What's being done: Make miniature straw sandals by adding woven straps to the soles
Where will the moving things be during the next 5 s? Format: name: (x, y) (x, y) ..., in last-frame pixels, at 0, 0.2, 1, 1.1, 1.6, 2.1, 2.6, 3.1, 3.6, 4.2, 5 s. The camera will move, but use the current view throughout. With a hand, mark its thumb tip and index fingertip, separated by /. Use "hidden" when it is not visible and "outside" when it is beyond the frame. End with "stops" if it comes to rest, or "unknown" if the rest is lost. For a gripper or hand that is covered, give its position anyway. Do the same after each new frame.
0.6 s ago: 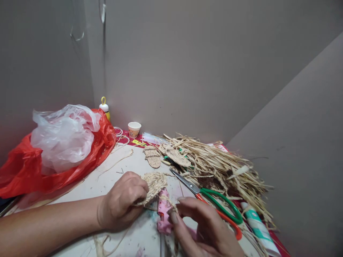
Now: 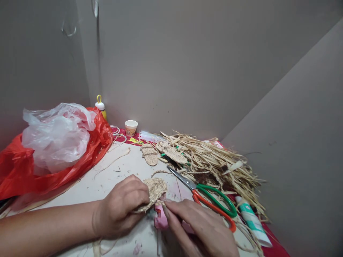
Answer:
miniature woven straw sandal with braided straps: (152, 192) (153, 192) (154, 194) (154, 194) (153, 196) (145, 205) (147, 193) (149, 192) (150, 191) (149, 189) (148, 189)
left hand: (147, 209)/(152, 211) (147, 216)/(154, 213) (147, 208)/(158, 204) (146, 208)/(157, 204) (147, 207)/(158, 207) (144, 205)/(152, 207) (144, 192)/(146, 186) (146, 188)/(144, 181) (147, 185)/(142, 178) (145, 184)/(140, 178) (142, 187)/(138, 181)
right hand: (171, 214)/(163, 207) (170, 213)/(164, 208) (166, 214)/(157, 209) (166, 215)/(156, 210) (164, 213)/(156, 210) (161, 211)/(154, 206) (160, 210)/(157, 200) (147, 205)/(150, 207) (143, 212)/(146, 215) (150, 211)/(151, 215) (152, 215)/(149, 210)

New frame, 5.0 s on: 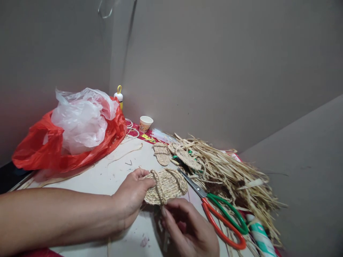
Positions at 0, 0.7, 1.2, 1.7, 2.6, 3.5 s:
miniature woven straw sandal with braided straps: (164, 186) (166, 191) (164, 191) (163, 191) (176, 190) (172, 208)
left hand: (158, 183)/(154, 177) (160, 189)/(157, 184) (158, 189)/(153, 184) (157, 192)/(152, 187) (159, 171)/(162, 193) (167, 201)/(179, 201)
right hand: (167, 212)/(165, 207) (173, 214)/(166, 201) (169, 209)/(171, 211) (171, 213)/(168, 211) (188, 201)/(187, 203) (183, 202)/(184, 205)

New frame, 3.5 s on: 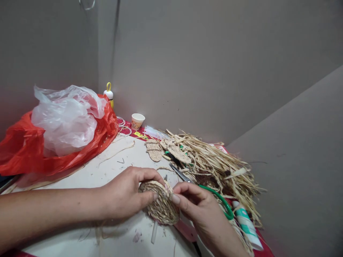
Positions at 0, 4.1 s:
miniature woven straw sandal with braided straps: (161, 202) (151, 152)
pink hot glue gun: (183, 228) (191, 211)
left hand: (156, 196)/(167, 195) (145, 157)/(143, 153)
right hand: (171, 195)/(173, 198) (185, 206)/(185, 213)

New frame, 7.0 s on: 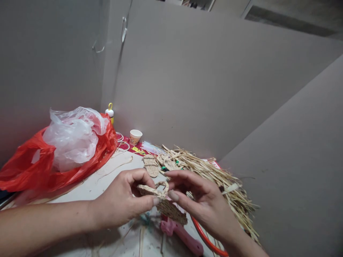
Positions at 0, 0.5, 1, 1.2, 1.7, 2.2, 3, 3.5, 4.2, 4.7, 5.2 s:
miniature woven straw sandal with braided straps: (163, 201) (158, 191) (148, 173) (152, 174) (161, 171) (152, 177) (152, 181) (151, 182) (148, 174) (150, 178) (150, 177)
left hand: (159, 201)/(152, 195) (152, 203)/(152, 209) (145, 201)/(154, 198) (146, 206)/(158, 201) (149, 182)/(145, 168) (155, 195)/(153, 191) (160, 200)/(158, 202) (156, 200)/(157, 201) (154, 187)/(152, 189) (155, 191)/(154, 192) (157, 189)/(153, 197)
right hand: (170, 191)/(166, 179) (178, 209)/(170, 201) (153, 194)/(145, 200) (153, 193)/(148, 199) (168, 185)/(166, 188) (159, 192)/(157, 189) (159, 200)/(151, 193) (155, 204)/(149, 192) (157, 197)/(153, 180) (163, 189)/(161, 195) (152, 196)/(155, 206)

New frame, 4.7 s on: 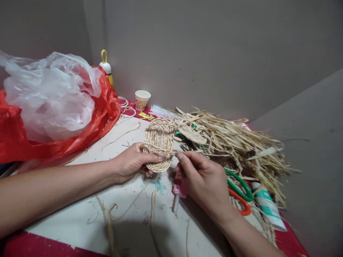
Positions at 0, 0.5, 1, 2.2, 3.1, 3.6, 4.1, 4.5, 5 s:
miniature woven straw sandal with braided straps: (159, 145) (160, 144) (169, 139) (169, 141) (167, 143) (172, 140) (167, 142) (164, 140) (169, 147)
left hand: (167, 160)/(165, 160) (170, 158)/(165, 166) (160, 148)/(155, 142) (159, 150)/(153, 148) (159, 150)/(156, 153) (162, 150)/(157, 142) (162, 149)/(159, 151) (158, 145)/(154, 151) (160, 152)/(157, 157)
right hand: (177, 156)/(174, 162) (163, 165)/(166, 175) (172, 158)/(168, 167) (171, 157)/(171, 168) (166, 159)/(167, 169) (172, 156)/(173, 165) (167, 158)/(168, 168) (167, 156)/(169, 157) (165, 158)/(164, 168)

